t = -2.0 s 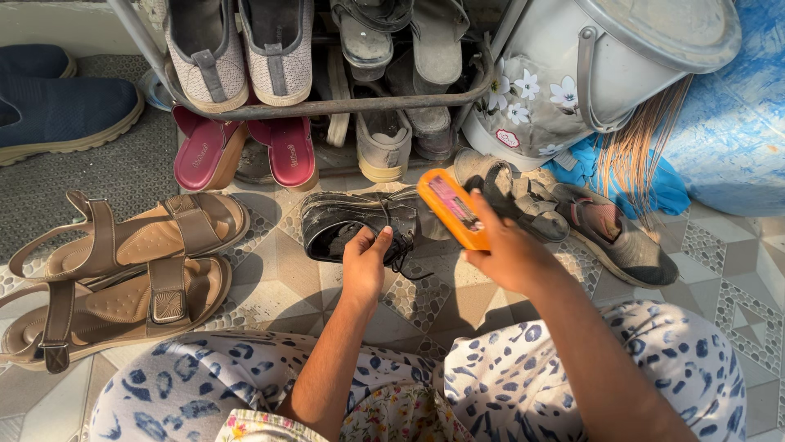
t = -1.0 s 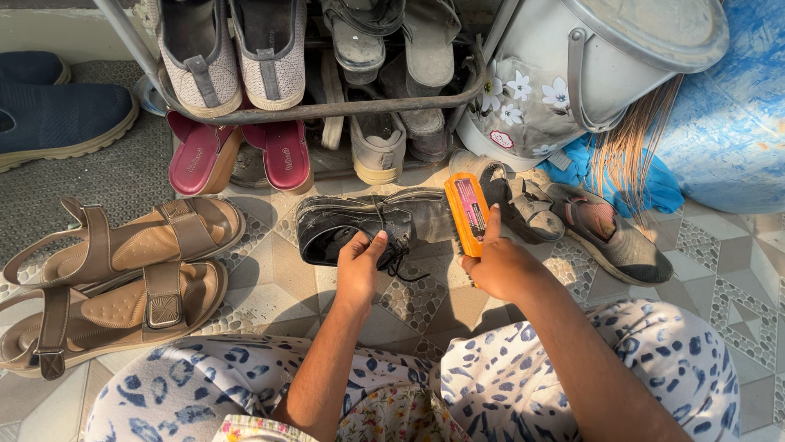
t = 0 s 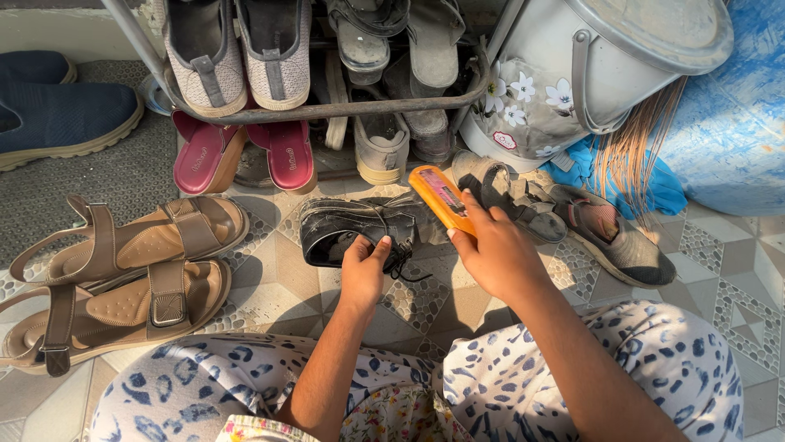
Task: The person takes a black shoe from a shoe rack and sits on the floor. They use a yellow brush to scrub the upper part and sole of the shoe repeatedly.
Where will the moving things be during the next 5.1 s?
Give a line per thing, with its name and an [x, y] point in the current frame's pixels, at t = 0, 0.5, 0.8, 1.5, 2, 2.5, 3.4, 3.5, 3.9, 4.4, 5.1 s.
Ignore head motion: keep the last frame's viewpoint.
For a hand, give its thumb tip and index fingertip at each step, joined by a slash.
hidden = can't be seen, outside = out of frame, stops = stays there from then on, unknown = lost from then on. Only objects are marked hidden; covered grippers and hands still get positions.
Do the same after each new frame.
orange-yellow shoe brush: [445, 203] [358, 212] [317, 214] [390, 208] [470, 202] [412, 214] [425, 225] [431, 222] [479, 222] [448, 239] [454, 236]
left hand: [387, 238]/[391, 247] [387, 245]/[382, 253] [388, 245]/[383, 242] [388, 239]/[387, 248] [388, 236]/[386, 253] [386, 236]/[386, 251] [384, 233]/[387, 244] [385, 232]/[387, 244] [386, 231]/[387, 245] [383, 229]/[381, 244] [387, 234]/[372, 228]
right hand: [455, 233]/[470, 190] [381, 234]/[375, 199] [335, 237]/[323, 201] [412, 237]/[401, 194] [474, 243]/[472, 187] [419, 260]/[423, 194] [409, 276]/[451, 212] [416, 274]/[455, 210] [447, 257]/[494, 213] [417, 264]/[458, 231] [431, 254]/[474, 222]

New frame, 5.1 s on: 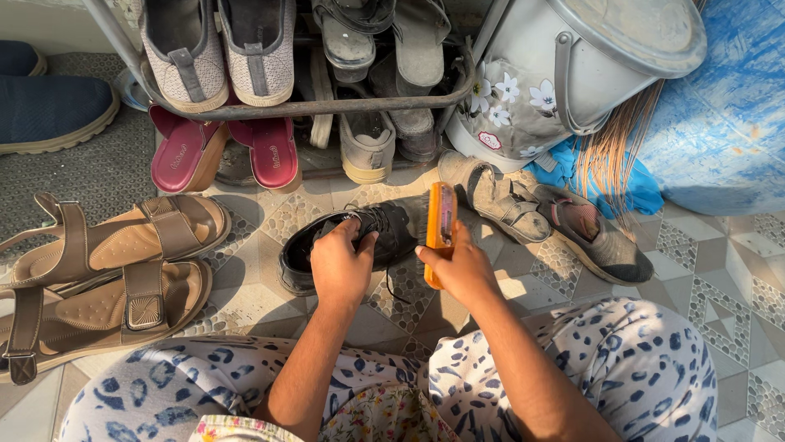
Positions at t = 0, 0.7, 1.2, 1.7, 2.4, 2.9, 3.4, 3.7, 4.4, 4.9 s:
orange-yellow shoe brush: [439, 235] [433, 234] [436, 225] [418, 215] [405, 218] [387, 221] [393, 220] [383, 222] [416, 225] [438, 219]
right hand: [416, 252]/[459, 220] [411, 262]/[451, 215] [421, 253]/[449, 205] [421, 238]/[423, 186] [423, 258]/[406, 198] [407, 261]/[393, 203] [409, 260]/[394, 202] [403, 264]/[390, 204] [420, 253]/[423, 199] [430, 255]/[440, 195]

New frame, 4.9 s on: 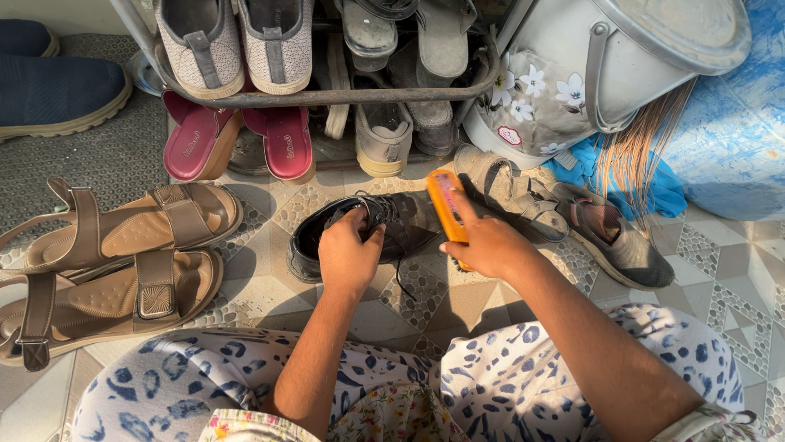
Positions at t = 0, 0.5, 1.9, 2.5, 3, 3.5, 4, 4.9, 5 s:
orange-yellow shoe brush: [453, 215] [452, 215] [424, 241] [438, 237] [432, 219] [428, 203] [481, 246] [438, 254] [438, 246]
right hand: [443, 251]/[455, 190] [439, 252]/[456, 189] [414, 270]/[438, 203] [426, 266]/[456, 203] [420, 254]/[449, 193] [420, 246]/[439, 190] [471, 268]/[480, 211] [430, 271]/[455, 224] [427, 261]/[446, 218]

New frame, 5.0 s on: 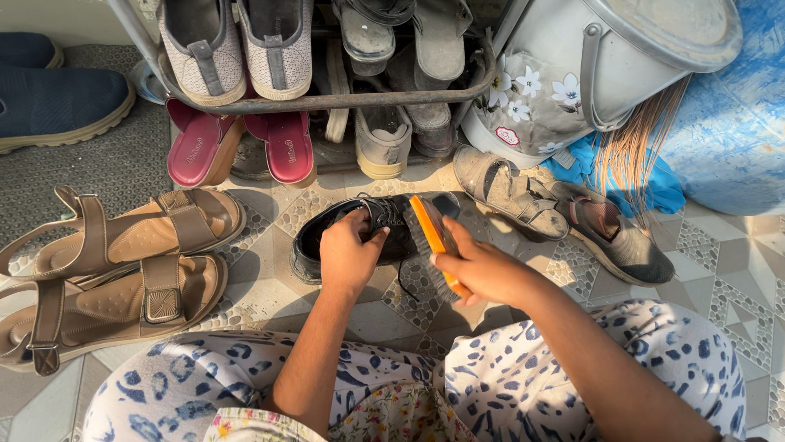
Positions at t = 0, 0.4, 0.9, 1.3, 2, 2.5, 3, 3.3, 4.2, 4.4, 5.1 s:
orange-yellow shoe brush: [439, 246] [409, 222] [414, 212] [413, 208] [419, 208] [419, 207] [419, 205] [417, 203] [417, 200] [419, 198] [424, 191]
left hand: [384, 228]/[369, 216] [358, 205]/[365, 227] [371, 209]/[369, 218] [292, 203]/[293, 191] [315, 254]/[319, 234] [319, 205]/[310, 208] [311, 227]/[333, 217] [314, 213]/[317, 217] [304, 184]/[296, 194] [233, 191]/[225, 199] unknown
right hand: [429, 261]/[447, 218] [421, 265]/[420, 204] [424, 244]/[424, 192] [424, 241]/[424, 190] [428, 242]/[427, 191] [428, 239]/[428, 188] [428, 238]/[428, 187] [426, 236]/[426, 186] [428, 233]/[428, 184] [428, 230]/[430, 180] [433, 227]/[437, 172]

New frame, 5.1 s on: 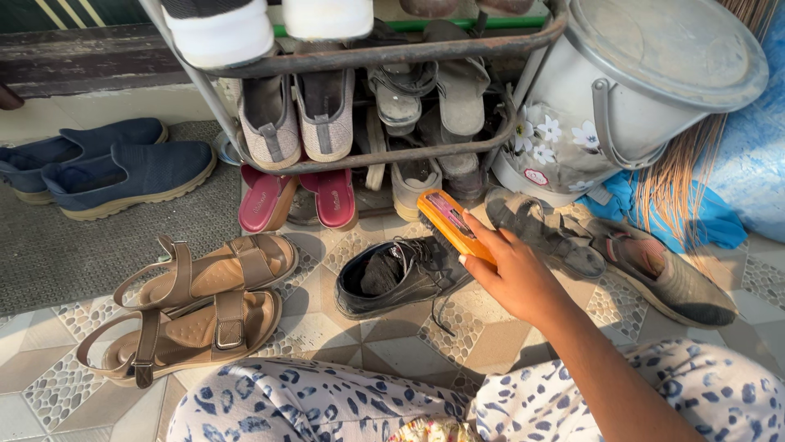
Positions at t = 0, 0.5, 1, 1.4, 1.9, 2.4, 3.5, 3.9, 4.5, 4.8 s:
orange-yellow shoe brush: [456, 228] [458, 233] [457, 228] [455, 229] [460, 237] [462, 227] [454, 247] [459, 232] [451, 256] [480, 242]
right hand: [466, 262]/[469, 211] [465, 267]/[465, 216] [465, 263]/[467, 213] [464, 264]/[465, 213] [469, 272]/[479, 221] [472, 265]/[482, 210] [471, 285]/[483, 228] [465, 275]/[488, 220] [459, 296]/[478, 236] [476, 288]/[502, 226]

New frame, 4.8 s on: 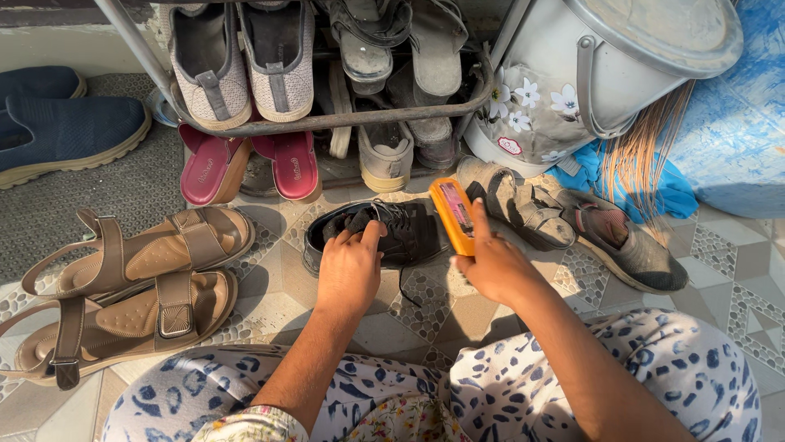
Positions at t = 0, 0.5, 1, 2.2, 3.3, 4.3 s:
orange-yellow shoe brush: [455, 217] [450, 206] [429, 218] [427, 238] [429, 261] [446, 257]
right hand: [451, 264]/[477, 201] [451, 251]/[477, 189] [435, 241]/[451, 207] [424, 266]/[450, 207] [415, 283]/[451, 227] [425, 281]/[468, 232]

